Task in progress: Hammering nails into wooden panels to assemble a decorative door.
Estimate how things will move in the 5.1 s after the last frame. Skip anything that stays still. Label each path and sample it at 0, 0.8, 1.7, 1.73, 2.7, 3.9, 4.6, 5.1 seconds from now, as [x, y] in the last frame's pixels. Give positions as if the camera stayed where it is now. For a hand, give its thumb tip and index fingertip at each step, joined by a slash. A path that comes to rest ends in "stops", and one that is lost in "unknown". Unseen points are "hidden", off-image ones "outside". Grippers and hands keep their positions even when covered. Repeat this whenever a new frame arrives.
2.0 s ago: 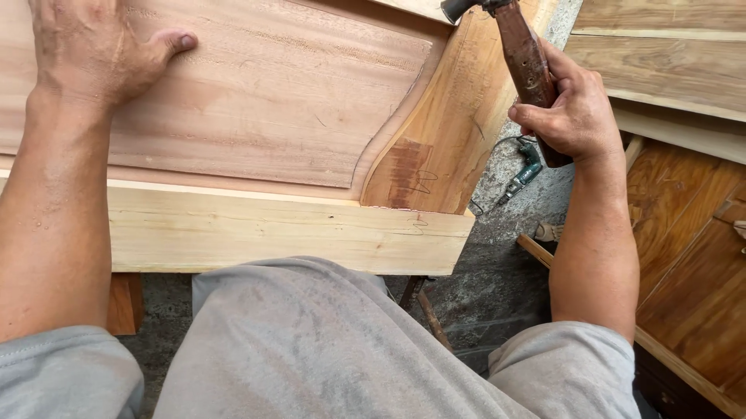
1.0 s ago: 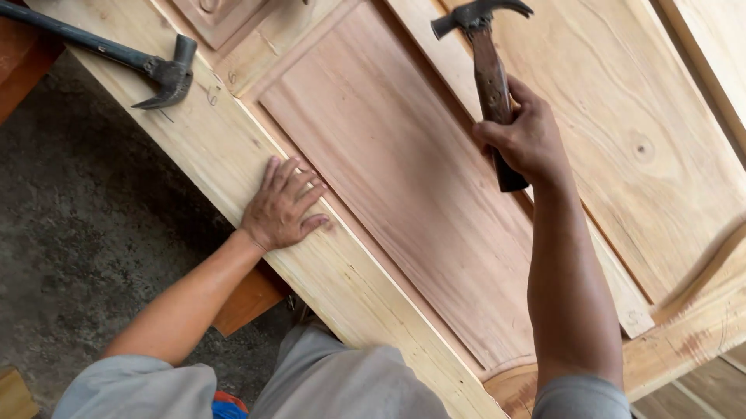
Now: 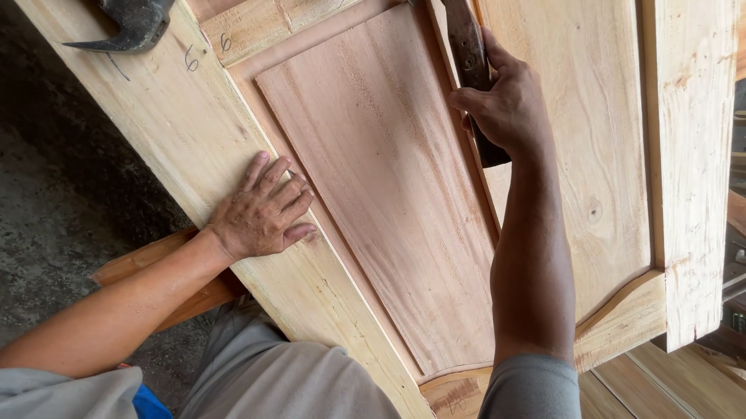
claw hammer with brown wooden handle: [469, 52] [471, 58] [427, 309] [421, 311] [456, 417] [554, 363] [559, 364] [563, 354]
left hand: [313, 231]/[306, 193] [315, 227]/[307, 190] [332, 224]/[330, 182] [332, 220]/[330, 178] unknown
right hand: [463, 99]/[488, 24] [465, 106]/[484, 32] [409, 336]/[446, 311] [405, 339]/[443, 314] outside [538, 386]/[564, 360] [544, 384]/[572, 362] [538, 373]/[570, 351]

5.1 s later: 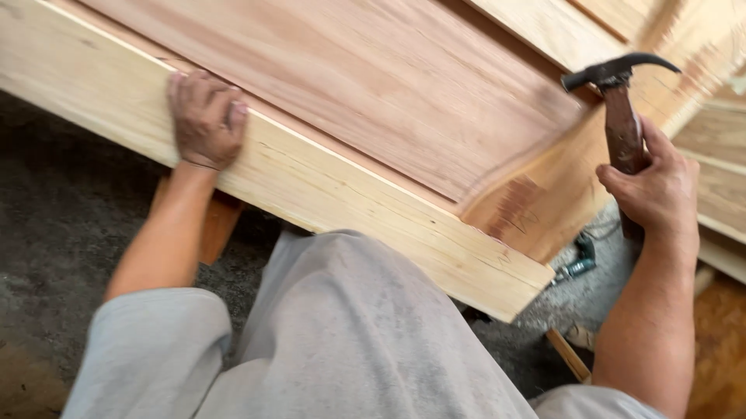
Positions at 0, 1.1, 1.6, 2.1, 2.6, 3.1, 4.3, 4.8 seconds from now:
claw hammer with brown wooden handle: [622, 126] outside outside outside [284, 5] [282, 3] outside outside
left hand: [237, 101]/[236, 100] [198, 103]/[178, 68] [144, 99]/[144, 74] outside outside outside outside unknown
right hand: [601, 170]/[634, 116] outside outside [263, 55]/[283, 12] [271, 58]/[290, 15] [269, 53]/[289, 13] [276, 42]/[295, 5] [267, 39]/[285, 7]

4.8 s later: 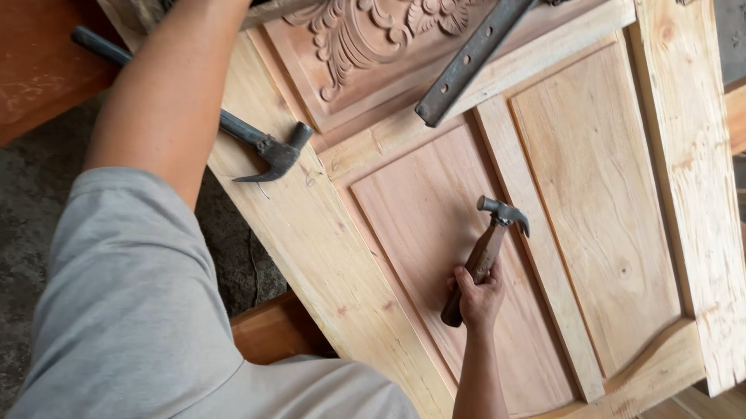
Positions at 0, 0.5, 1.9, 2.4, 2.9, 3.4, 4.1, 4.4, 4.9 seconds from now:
claw hammer with brown wooden handle: [487, 248] [498, 256] outside outside outside outside outside outside outside
right hand: [461, 268]/[479, 251] [472, 268]/[494, 249] outside outside outside outside outside outside outside

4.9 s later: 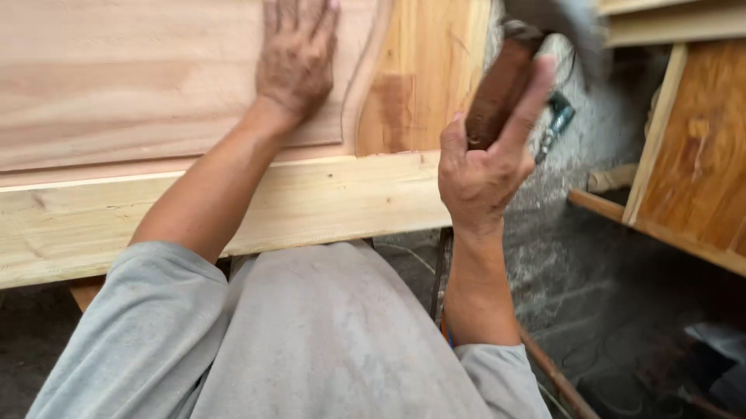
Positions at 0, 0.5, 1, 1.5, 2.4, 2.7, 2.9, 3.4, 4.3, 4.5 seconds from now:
claw hammer with brown wooden handle: [506, 79] [423, 81] [410, 73] [315, 162] [230, 209] [206, 197] [191, 181] [107, 187] [15, 231] [15, 205]
left hand: [328, 41]/[331, 12] [325, 31]/outside [294, 67]/[305, 38] outside outside [16, 196]/[4, 194] [27, 195]/[13, 199] [38, 194]/[6, 194] outside outside
right hand: [462, 126]/[537, 86] [421, 131]/[456, 66] [392, 120]/[427, 73] [317, 192]/[310, 129] [244, 230]/[223, 181] [224, 222]/[194, 173] [210, 211]/[177, 156] [144, 213]/[75, 163] [63, 222]/outside [72, 224]/outside

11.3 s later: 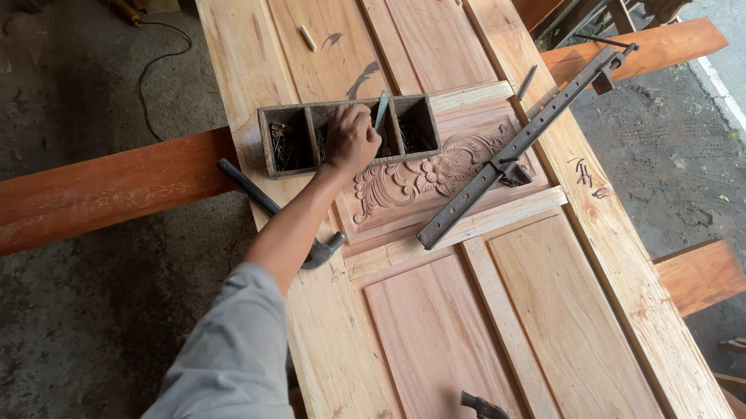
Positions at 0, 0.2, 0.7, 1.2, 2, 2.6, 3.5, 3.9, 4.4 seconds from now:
claw hammer with brown wooden handle: [483, 411] outside [466, 418] [395, 348] [330, 287] [338, 280] [342, 279] [328, 279] [449, 406]
slightly bent steel nail: hidden hidden [310, 303] [309, 288] [300, 268] [302, 264] [303, 261] [300, 259] [358, 276]
left hand: [368, 131]/[368, 128] [345, 257]/[342, 258] [296, 308]/[294, 301] [301, 293]/[292, 293] [295, 273]/[288, 273] [292, 265]/[283, 266] [297, 267]/[287, 269] [296, 267]/[287, 269] [341, 285]/[342, 286]
right hand: [460, 404]/[479, 388] outside/[471, 418] outside/[461, 411] [385, 372]/[408, 341] [343, 321]/[346, 280] [351, 311]/[355, 270] [353, 313]/[359, 269] [339, 314]/[344, 271] outside/[470, 406]

